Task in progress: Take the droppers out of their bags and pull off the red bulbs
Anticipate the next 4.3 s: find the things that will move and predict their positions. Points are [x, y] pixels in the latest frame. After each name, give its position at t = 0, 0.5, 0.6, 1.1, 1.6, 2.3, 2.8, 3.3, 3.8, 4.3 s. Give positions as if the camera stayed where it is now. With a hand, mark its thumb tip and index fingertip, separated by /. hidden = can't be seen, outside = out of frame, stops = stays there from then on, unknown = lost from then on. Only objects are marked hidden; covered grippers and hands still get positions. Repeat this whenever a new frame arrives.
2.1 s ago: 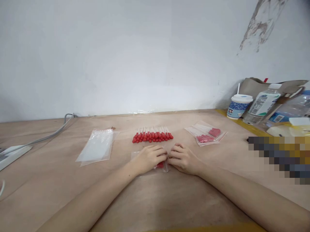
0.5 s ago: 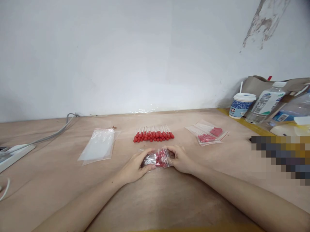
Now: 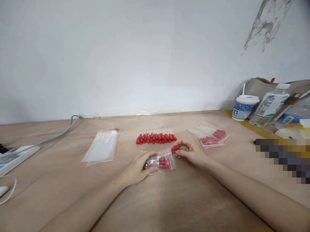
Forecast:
bunch of red-bulb droppers: [172, 150] [189, 124] [183, 129] [177, 136] [177, 137] [177, 137] [177, 137] [177, 137] hidden hidden
bunch of red-bulb droppers: [161, 163] [161, 162] [162, 162] [162, 162] [161, 163] [163, 160] [166, 160] [169, 159] [181, 143] [179, 129]
right hand: [175, 152]/[175, 148] [190, 126]/[188, 122] [185, 131]/[181, 128] [179, 140]/[175, 135] [171, 160]/[170, 158] [167, 167]/[165, 163] [168, 167]/[166, 159] [174, 166]/[172, 162] [186, 141]/[184, 139] [180, 131]/[177, 129]

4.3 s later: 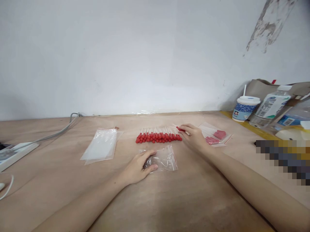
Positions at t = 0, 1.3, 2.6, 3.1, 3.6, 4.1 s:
bunch of red-bulb droppers: [180, 129] [182, 134] stops
right hand: [181, 130]/[177, 129] [180, 132]/[176, 129] [180, 134]/[179, 133] [179, 133]/[178, 134] [183, 130]/[181, 132] [166, 173]/[156, 165]

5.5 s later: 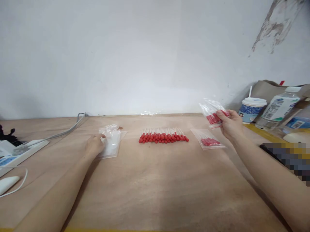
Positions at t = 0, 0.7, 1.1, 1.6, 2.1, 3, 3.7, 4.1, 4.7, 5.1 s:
clear zip bag: [214, 113] [160, 166] [155, 164] [151, 164] [151, 163] [150, 167] [158, 162] stops
left hand: [102, 140]/[105, 137] [163, 162]/[166, 150] [158, 166]/[162, 155] [163, 162]/[168, 159] [162, 162]/[168, 158] [158, 157]/[160, 159] [157, 169]/[159, 155] [158, 169]/[159, 155] stops
right hand: [219, 109]/[219, 112] [166, 151]/[167, 146] [171, 165]/[173, 155] [168, 165]/[166, 167] [167, 165]/[165, 168] [169, 164]/[167, 167] [167, 155]/[163, 156] [164, 162]/[165, 156] [163, 164]/[162, 158] [169, 160]/[165, 154]

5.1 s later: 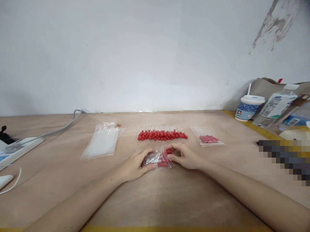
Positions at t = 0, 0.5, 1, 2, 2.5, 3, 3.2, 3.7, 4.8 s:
bunch of red-bulb droppers: [166, 152] [167, 152] [173, 148] [184, 133] [185, 132] [184, 133] [184, 133] [184, 133] hidden
bunch of red-bulb droppers: [160, 164] [161, 162] [162, 160] [161, 161] [162, 161] [162, 161] [162, 162] [168, 155] [185, 131]
right hand: [168, 157]/[164, 151] [169, 155]/[165, 150] [176, 155]/[171, 146] [185, 134]/[178, 133] [185, 131]/[183, 125] [168, 161]/[167, 156] [166, 171]/[164, 163] [170, 158]/[163, 157] [189, 134]/[182, 129]

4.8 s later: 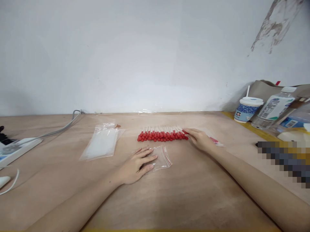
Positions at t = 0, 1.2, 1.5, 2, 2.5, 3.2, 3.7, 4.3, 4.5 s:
clear zip bag: hidden hidden [155, 159] [154, 160] [149, 163] [102, 142] [104, 138] [102, 140] [102, 140]
clear zip bag: [211, 138] [211, 138] [211, 138] [211, 138] [208, 138] [180, 153] [155, 169] [158, 168] [159, 168]
right hand: [188, 135]/[181, 130] [188, 135]/[187, 127] [183, 138]/[179, 136] [174, 149]/[174, 155] [204, 138]/[211, 136] [183, 149]/[180, 147] [156, 157]/[156, 150] [177, 164]/[175, 165] [177, 164]/[174, 166]

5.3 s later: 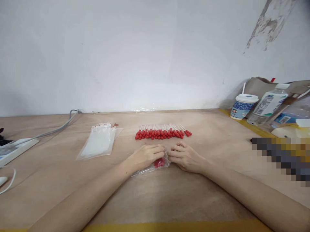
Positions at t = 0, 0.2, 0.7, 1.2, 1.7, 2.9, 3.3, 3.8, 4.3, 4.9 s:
clear zip bag: [153, 164] [153, 160] [155, 155] [154, 156] [155, 157] stops
bunch of red-bulb droppers: hidden hidden hidden [159, 155] [166, 155] [185, 131] stops
left hand: [162, 155]/[163, 158] [156, 147]/[163, 144] [155, 165]/[159, 145] [156, 164]/[158, 146] [156, 164]/[158, 148] [156, 164]/[158, 148] [156, 165]/[158, 148] [155, 164]/[159, 149] [156, 165]/[159, 148] [154, 161]/[161, 151]
right hand: [172, 157]/[169, 161] [171, 157]/[170, 157] [165, 155]/[163, 153] [163, 163]/[162, 153] [169, 162]/[167, 155] [185, 132]/[180, 128] [189, 127]/[185, 130] [187, 129]/[185, 133] [168, 152]/[167, 152] [165, 159]/[167, 156]

